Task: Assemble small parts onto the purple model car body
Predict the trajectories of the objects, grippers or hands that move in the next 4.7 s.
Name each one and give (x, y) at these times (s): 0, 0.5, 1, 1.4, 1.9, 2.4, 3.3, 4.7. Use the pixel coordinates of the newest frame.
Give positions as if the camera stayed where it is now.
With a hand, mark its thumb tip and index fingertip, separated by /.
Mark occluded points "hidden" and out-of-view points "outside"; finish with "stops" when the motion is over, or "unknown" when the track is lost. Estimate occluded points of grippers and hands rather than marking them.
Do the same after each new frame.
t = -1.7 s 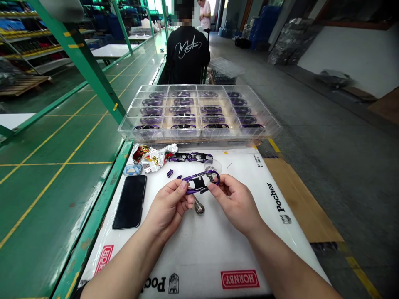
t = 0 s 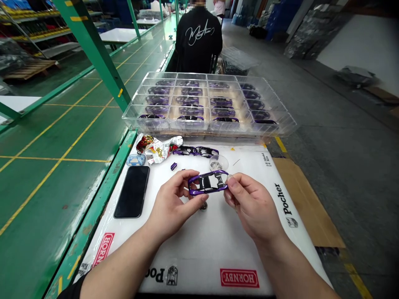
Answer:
purple model car body: (208, 183) (207, 183) (210, 184) (216, 198) (217, 201) (222, 205) (215, 197) (207, 177)
left hand: (208, 195)/(199, 175) (207, 196)/(200, 178) (209, 198)/(203, 179) (209, 216)/(207, 186) (210, 220)/(208, 188) (215, 223)/(212, 192) (207, 203)/(211, 187) (209, 189)/(202, 176)
right hand: (227, 177)/(227, 192) (226, 177)/(227, 194) (214, 196)/(221, 166) (213, 216)/(221, 184) (211, 220)/(218, 188) (214, 218)/(222, 192) (220, 205)/(223, 189) (214, 187)/(211, 190)

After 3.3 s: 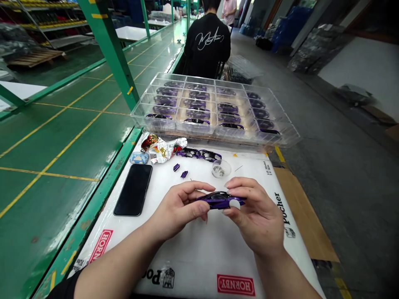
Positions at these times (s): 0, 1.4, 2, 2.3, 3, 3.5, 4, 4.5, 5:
purple model car body: (220, 201) (212, 181) (216, 187) (216, 187) (212, 185) (216, 189) stops
left hand: (213, 207)/(214, 191) (213, 193)/(206, 179) (219, 205)/(208, 182) (218, 206)/(209, 181) (217, 199)/(209, 184) (221, 206)/(213, 187) (218, 203)/(210, 185) (213, 203)/(205, 181) (214, 203)/(207, 183)
right hand: (224, 209)/(229, 194) (218, 191)/(215, 194) (218, 190)/(215, 196) (218, 192)/(215, 193) (215, 190)/(212, 196) (217, 189)/(218, 196) (215, 188)/(216, 196) (215, 190)/(215, 199) (216, 192)/(213, 196)

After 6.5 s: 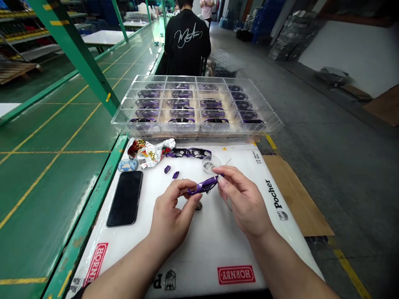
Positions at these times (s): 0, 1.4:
left hand: (196, 194)/(194, 187) (190, 190)/(193, 174)

